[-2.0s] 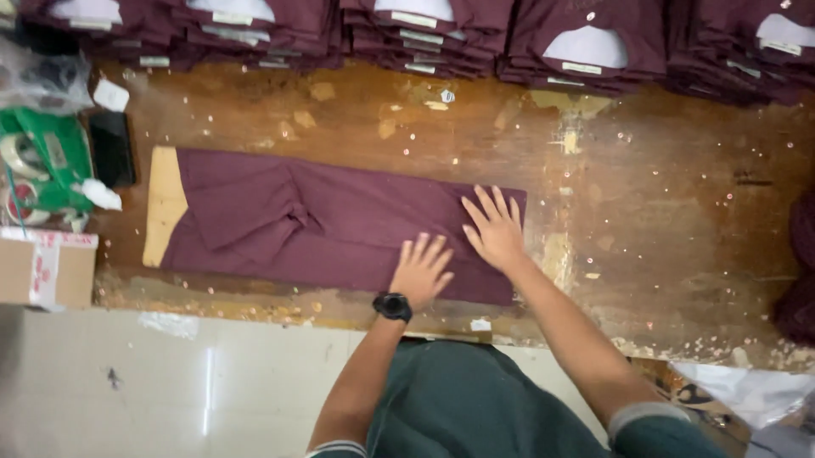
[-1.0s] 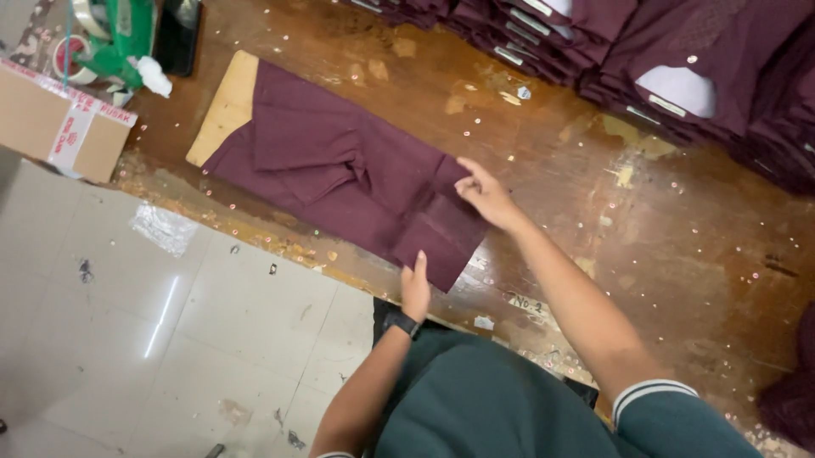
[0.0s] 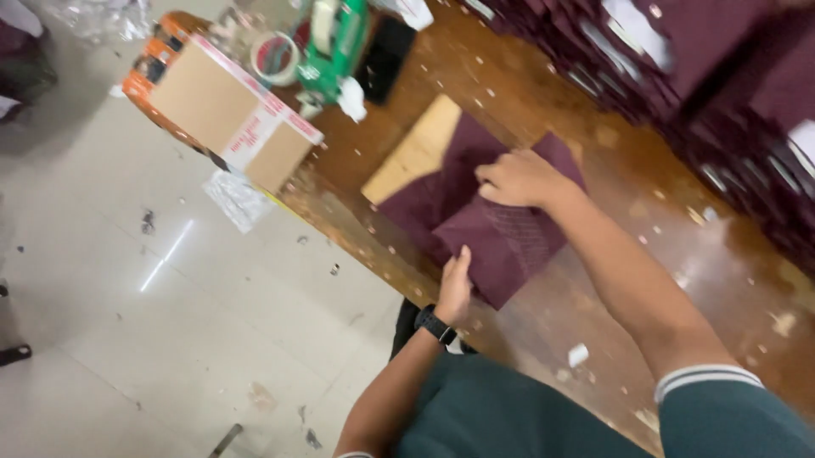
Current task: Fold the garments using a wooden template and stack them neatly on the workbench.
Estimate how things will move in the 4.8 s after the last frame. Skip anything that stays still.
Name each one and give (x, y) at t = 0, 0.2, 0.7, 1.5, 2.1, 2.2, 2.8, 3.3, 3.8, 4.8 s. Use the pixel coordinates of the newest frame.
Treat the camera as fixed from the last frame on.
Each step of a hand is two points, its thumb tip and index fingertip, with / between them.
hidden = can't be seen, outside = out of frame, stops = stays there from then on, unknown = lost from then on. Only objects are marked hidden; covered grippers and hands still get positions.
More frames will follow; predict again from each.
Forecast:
maroon shirt with patterned placket: (490, 214) (463, 197) (453, 192) (475, 230) (484, 222) (481, 221) (462, 232) (523, 272) outside outside
wooden folding board: (415, 150) (415, 150) (412, 135) (509, 292) (580, 318) (612, 322) (677, 272) stops
left hand: (474, 234)/(471, 242) (398, 191)/(397, 203) (378, 196)/(371, 202) (451, 319)/(450, 303) (460, 301)/(449, 294) (460, 293)/(443, 287) (430, 287)/(416, 283) (486, 257)/(497, 241) outside (473, 367)/(474, 344)
right hand: (484, 190)/(483, 184) (418, 148)/(413, 139) (477, 136)/(491, 127) (557, 294)/(552, 289) (628, 364)/(622, 362) (658, 371)/(652, 371) (519, 211)/(540, 201) (568, 290)/(569, 273) outside (526, 334)/(518, 324)

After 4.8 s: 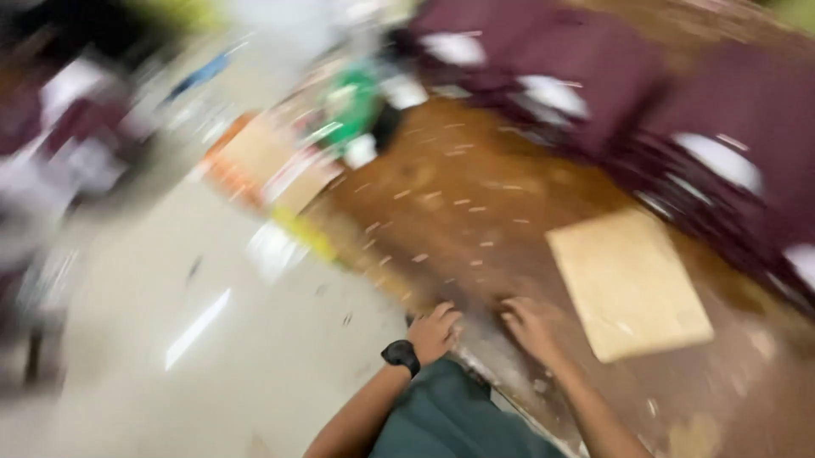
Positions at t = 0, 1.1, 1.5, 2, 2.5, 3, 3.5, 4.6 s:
maroon shirt with patterned placket: hidden outside outside outside (491, 441) outside (566, 249) (554, 265)
left hand: (455, 335)/(460, 317) outside outside outside outside (505, 365)/(518, 368) (403, 229)/(406, 214) (544, 226)/(552, 209)
right hand: (506, 317)/(501, 310) outside outside (364, 434)/(371, 397) outside outside (519, 193)/(540, 169) (699, 364)/(719, 366)

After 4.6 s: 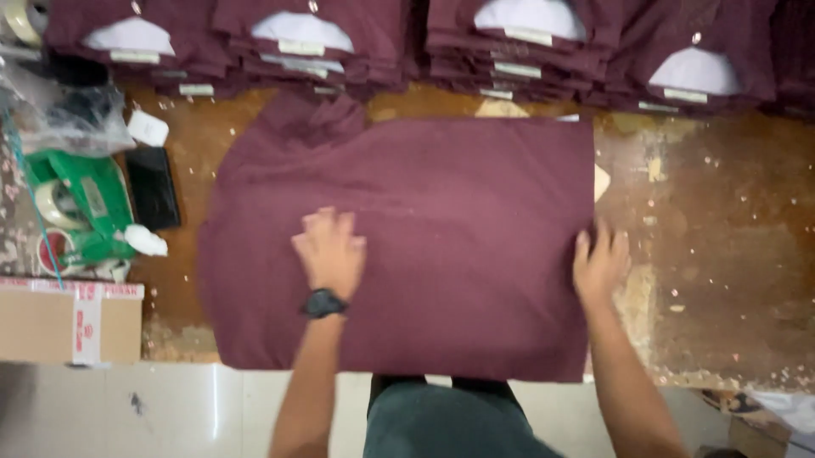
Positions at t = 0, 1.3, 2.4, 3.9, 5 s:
wooden folding board: (599, 181) (582, 229) (231, 275) (257, 273) (257, 273)
maroon shirt with patterned placket: (407, 244) (371, 269) (375, 245) (431, 243) (394, 246)
left hand: (358, 238)/(349, 215) (257, 319)/(244, 294) (242, 225)/(230, 199) (288, 264)/(285, 233) (466, 298)/(453, 281)
right hand: (584, 233)/(600, 220) (697, 243)/(671, 193) (283, 171)/(284, 158) (594, 357)/(624, 366) (487, 337)/(486, 317)

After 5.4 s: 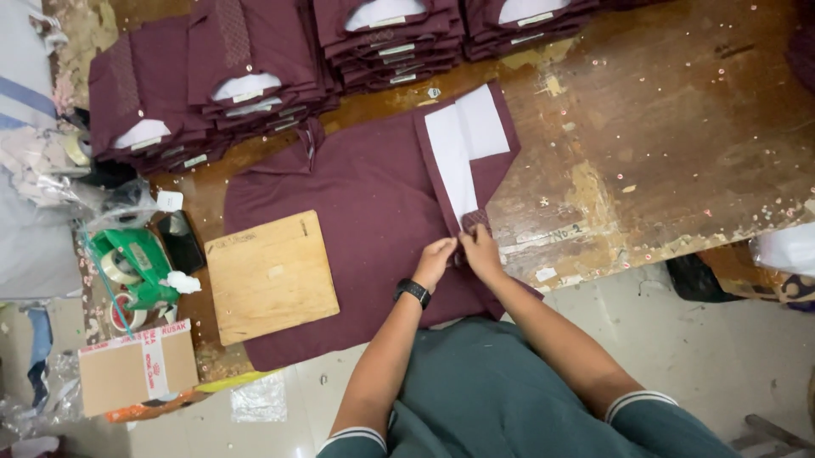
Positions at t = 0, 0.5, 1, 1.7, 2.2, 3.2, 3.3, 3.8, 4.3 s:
maroon shirt with patterned placket: (376, 223) (379, 224) (385, 224) (386, 217) (395, 221) (395, 221) (395, 221) (388, 219) (372, 217)
left hand: (456, 241)/(459, 240) (444, 234)/(448, 237) (441, 238)/(445, 242) (465, 268)/(472, 258) (333, 250)/(330, 236) (272, 169)/(261, 164) (273, 163)/(264, 156) (294, 173)/(281, 172) (332, 279)/(316, 264)
right hand: (461, 234)/(467, 232) (506, 193)/(509, 181) (481, 167)/(491, 176) (505, 222)/(519, 208) (493, 199)/(511, 184) (458, 203)/(474, 182) (457, 202)/(476, 181) (461, 205)/(478, 184) (464, 206)/(479, 185)

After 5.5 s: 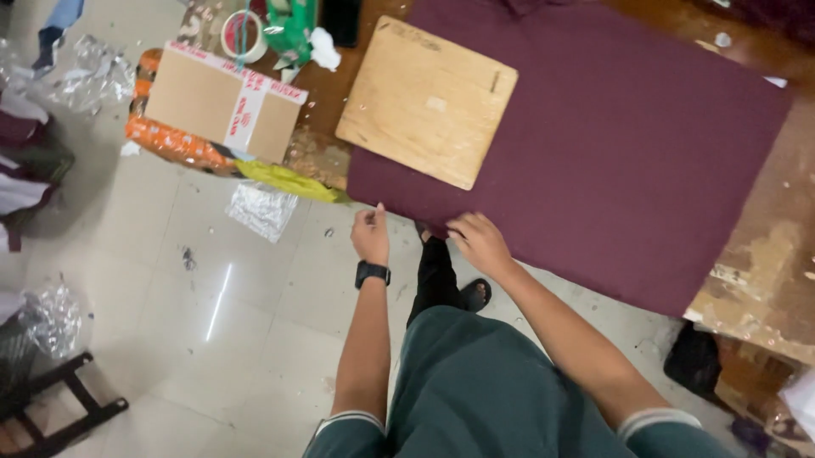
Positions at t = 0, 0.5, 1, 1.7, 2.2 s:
maroon shirt with patterned placket: (579, 150) (555, 147) stops
left hand: (379, 206)/(375, 214) (363, 204)/(373, 215) (347, 205)/(357, 206) (346, 221)/(336, 211) (361, 205)/(367, 223)
right hand: (449, 232)/(448, 226) (396, 215)/(392, 202) stops

